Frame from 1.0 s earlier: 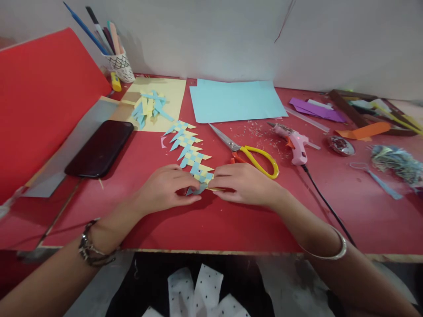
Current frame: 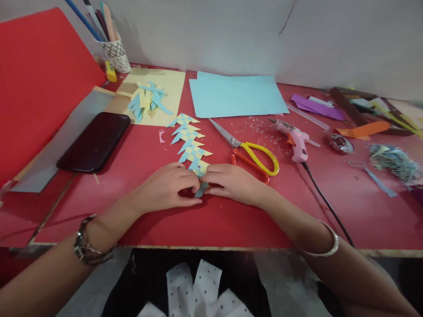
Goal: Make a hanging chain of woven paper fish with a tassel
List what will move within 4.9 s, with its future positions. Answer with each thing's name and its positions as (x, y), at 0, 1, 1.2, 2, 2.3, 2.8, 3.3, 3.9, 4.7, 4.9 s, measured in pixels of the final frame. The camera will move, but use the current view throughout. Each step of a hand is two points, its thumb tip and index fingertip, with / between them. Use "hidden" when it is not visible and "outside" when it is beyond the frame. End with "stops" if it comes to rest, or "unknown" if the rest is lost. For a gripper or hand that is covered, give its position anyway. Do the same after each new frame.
pink hot glue gun: (295, 137) (295, 137) (295, 137) (295, 137) (295, 137) (300, 137) (313, 133) (250, 171) (243, 185) (242, 194)
left hand: (201, 197)/(191, 196) (201, 197)/(190, 194) (201, 198)/(192, 191) (198, 189)/(188, 190) (199, 191)/(184, 193) (202, 192)/(187, 194) (192, 185)/(181, 191) (195, 187)/(183, 192) (196, 194)/(183, 196) (196, 196)/(182, 198)
right hand: (204, 192)/(201, 189) (206, 185)/(208, 189) (207, 183)/(207, 187) (223, 161)/(219, 163) (274, 145)/(274, 154) (292, 147)/(293, 151) (290, 155)/(302, 159) (244, 188)/(255, 182) (243, 192)/(250, 189) (243, 193)/(253, 202)

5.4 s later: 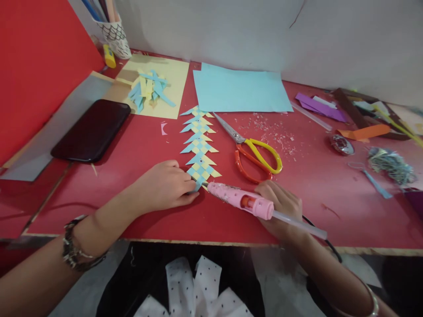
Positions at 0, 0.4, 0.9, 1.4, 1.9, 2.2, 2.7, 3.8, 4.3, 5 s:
pink hot glue gun: (244, 201) (243, 206) (243, 205) (243, 204) (244, 204) (244, 204) (244, 204) (317, 159) (314, 142) (313, 147)
light blue tassel: (377, 185) (377, 185) (377, 185) (377, 185) (377, 185) (377, 185) (377, 185) (377, 185) (377, 185) (318, 189)
right hand: (255, 192)/(257, 205) (249, 194)/(259, 209) (248, 195)/(251, 203) (249, 195)/(252, 204) (248, 195)/(253, 203) (248, 195)/(253, 203) (248, 195)/(254, 205) (288, 167)/(296, 176) (320, 145)/(318, 155) (335, 171)/(324, 168)

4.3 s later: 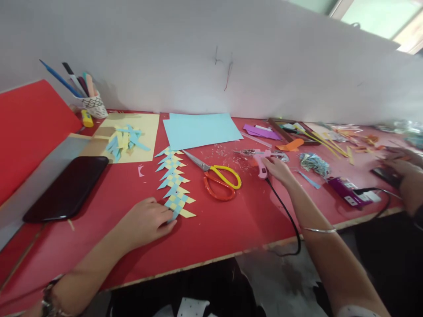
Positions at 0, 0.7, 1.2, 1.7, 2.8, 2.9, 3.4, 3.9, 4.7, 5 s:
light blue tassel: (310, 180) (272, 193) (188, 208) (196, 205) (202, 207) (209, 207) (205, 209) (202, 209) (206, 213) (205, 211)
left hand: (174, 215)/(163, 227) (175, 221)/(160, 227) (194, 210)/(198, 199) (183, 211)/(177, 229) (175, 205)/(163, 226) (173, 210)/(161, 224) (175, 220)/(167, 217) (175, 220)/(167, 218) (182, 219)/(180, 210) (181, 218)/(180, 213)
right hand: (263, 160)/(264, 167) (268, 178)/(263, 177) (193, 210)/(193, 219) (196, 208)/(195, 215) (193, 210)/(190, 212) (195, 211)/(193, 214) (191, 214)/(191, 217) (190, 213)/(192, 217) (187, 217)/(183, 221) (187, 217)/(184, 220)

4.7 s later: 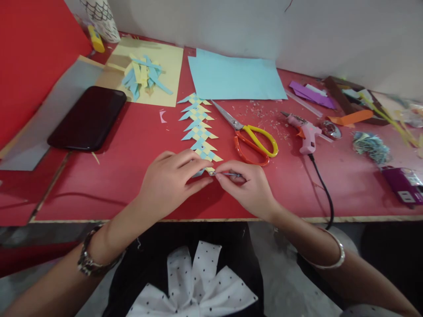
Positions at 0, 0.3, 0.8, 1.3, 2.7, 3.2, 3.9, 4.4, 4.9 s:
left hand: (211, 176)/(208, 167) (211, 174)/(209, 169) (210, 172)/(207, 171) (211, 173)/(208, 172) (208, 170)/(201, 180) (204, 170)/(200, 182) (210, 170)/(210, 180) (207, 173)/(209, 177) (204, 190)/(208, 200)
right hand: (218, 175)/(212, 178) (218, 174)/(213, 177) (218, 175)/(212, 177) (218, 176)/(213, 178) (221, 173)/(207, 178) (216, 172)/(214, 175) (219, 175)/(213, 184) (219, 176)/(216, 183) (209, 190)/(212, 195)

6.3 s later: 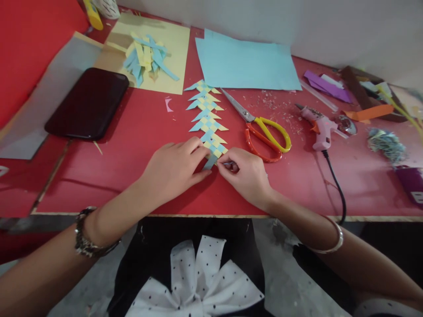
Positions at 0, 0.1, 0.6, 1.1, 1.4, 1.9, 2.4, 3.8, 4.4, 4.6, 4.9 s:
light blue tassel: (230, 166) (229, 165) (233, 165) (233, 164) (232, 165) (231, 167) (234, 169) (223, 171) (218, 174) (224, 179) (228, 178)
right hand: (222, 164)/(220, 168) (222, 164)/(219, 169) (222, 166)/(221, 167) (218, 166)/(219, 163) (220, 163)/(220, 166) (221, 162)/(219, 167) (222, 165)/(218, 166) (223, 173)/(213, 169) (222, 176)/(210, 175) (223, 175)/(212, 170) (225, 172)/(213, 166)

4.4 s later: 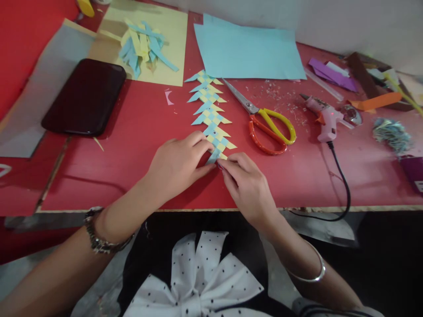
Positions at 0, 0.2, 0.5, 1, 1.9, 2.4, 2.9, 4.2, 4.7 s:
light blue tassel: (222, 168) (228, 173) (232, 172) (229, 170) (223, 180) (216, 204) stops
left hand: (214, 162)/(209, 151) (213, 162)/(209, 151) (212, 162)/(209, 152) (212, 162)/(208, 151) (208, 161)/(211, 160) (209, 162)/(207, 156) (208, 163)/(208, 159) (203, 165)/(209, 167) (206, 169)/(209, 168)
right hand: (227, 169)/(215, 169) (228, 169)/(217, 165) (230, 166)/(218, 160) (234, 162)/(222, 159) (225, 188)/(215, 187) (230, 161)/(223, 161) (219, 155)/(217, 158) (229, 145)/(221, 154) (233, 143)/(227, 148)

